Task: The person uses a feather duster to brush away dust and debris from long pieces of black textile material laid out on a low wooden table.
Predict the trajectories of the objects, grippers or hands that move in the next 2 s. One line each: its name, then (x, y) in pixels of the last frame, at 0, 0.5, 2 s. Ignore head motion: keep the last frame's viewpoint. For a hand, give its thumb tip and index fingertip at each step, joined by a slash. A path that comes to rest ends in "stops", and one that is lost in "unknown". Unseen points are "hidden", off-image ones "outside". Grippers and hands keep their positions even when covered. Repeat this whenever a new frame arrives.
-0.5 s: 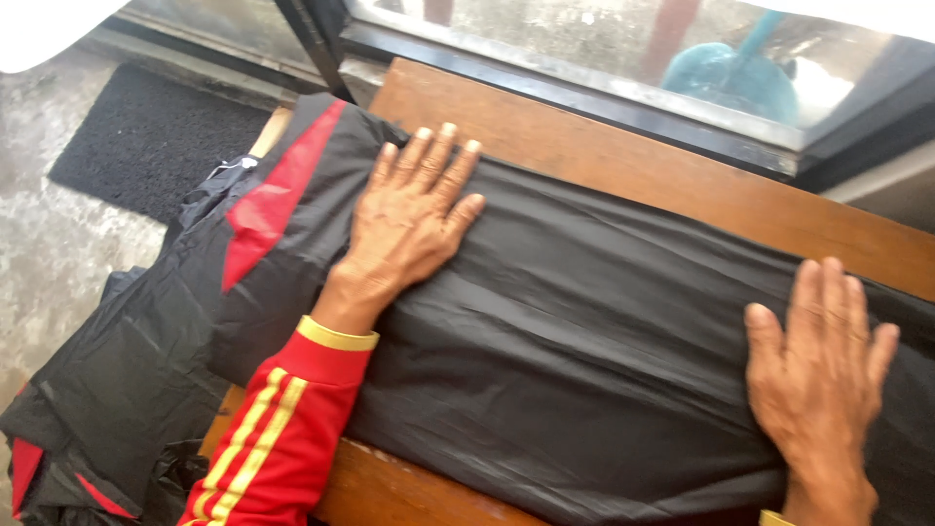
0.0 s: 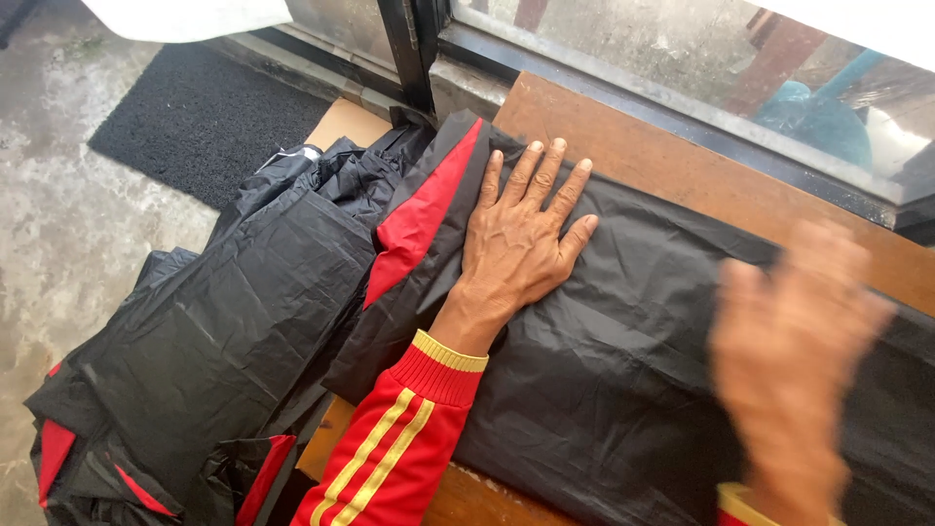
long black folded garment with red panel and white stripe: (701, 365) (690, 358) (705, 407)
left hand: (594, 219)/(588, 159) (519, 187)/(519, 132) (510, 178)/(506, 132)
right hand: (734, 276)/(803, 231) (550, 235)/(604, 190) (766, 331)/(843, 283)

